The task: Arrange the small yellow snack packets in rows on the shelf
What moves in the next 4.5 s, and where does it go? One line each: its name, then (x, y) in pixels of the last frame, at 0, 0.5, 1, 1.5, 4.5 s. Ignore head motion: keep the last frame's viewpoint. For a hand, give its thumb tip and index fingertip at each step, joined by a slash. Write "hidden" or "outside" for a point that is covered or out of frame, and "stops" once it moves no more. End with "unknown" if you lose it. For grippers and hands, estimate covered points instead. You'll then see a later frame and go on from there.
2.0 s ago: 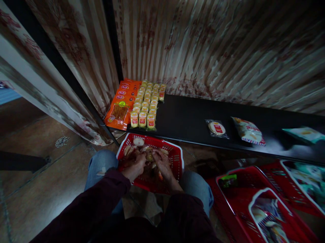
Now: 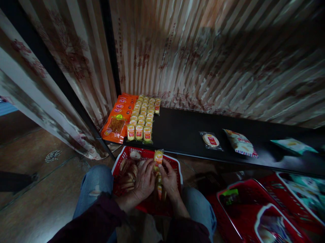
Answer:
small yellow snack packet: (158, 159) (164, 149) (165, 137) (165, 129) (158, 111)
left hand: (150, 174)/(156, 162) (156, 167)/(161, 153) (160, 155)/(163, 141) (162, 146)/(163, 135) (163, 117)/(161, 113)
right hand: (160, 164)/(159, 158) (164, 156)/(164, 151) (166, 144)/(166, 139) (165, 135)/(166, 131) (160, 118)/(159, 114)

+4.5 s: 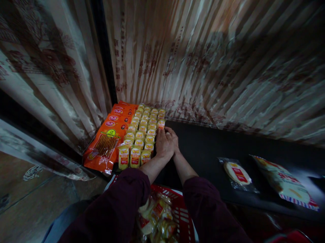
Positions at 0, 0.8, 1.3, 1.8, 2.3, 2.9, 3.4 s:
left hand: (166, 134)/(164, 129) (168, 134)/(168, 128) (168, 134)/(165, 130) (167, 134)/(167, 129) (168, 136)/(167, 132) (168, 137)/(166, 131) (170, 145)/(169, 141)
right hand: (163, 135)/(161, 130) (168, 135)/(164, 131) (165, 132)/(162, 127) (165, 133)/(162, 128) (166, 135)/(164, 128) (166, 136)/(164, 128) (169, 144)/(167, 137)

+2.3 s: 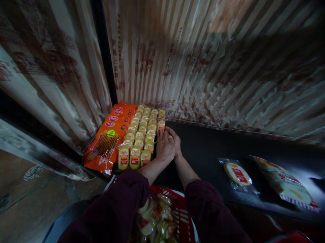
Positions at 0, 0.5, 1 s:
left hand: (168, 137)/(167, 132) (168, 137)/(166, 131) (170, 146)/(168, 141)
right hand: (166, 135)/(164, 128) (166, 136)/(164, 129) (169, 144)/(167, 138)

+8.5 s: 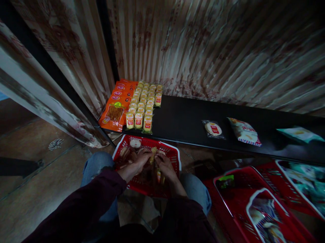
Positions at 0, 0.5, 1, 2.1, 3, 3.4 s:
small yellow snack packet: (153, 155) (157, 153) (158, 151) (166, 131) (164, 116) (163, 109)
right hand: (155, 157)/(154, 157) (157, 156)/(155, 154) (159, 154)/(156, 151) (165, 137)/(167, 130) (164, 123)/(164, 121) (165, 117)/(163, 114)

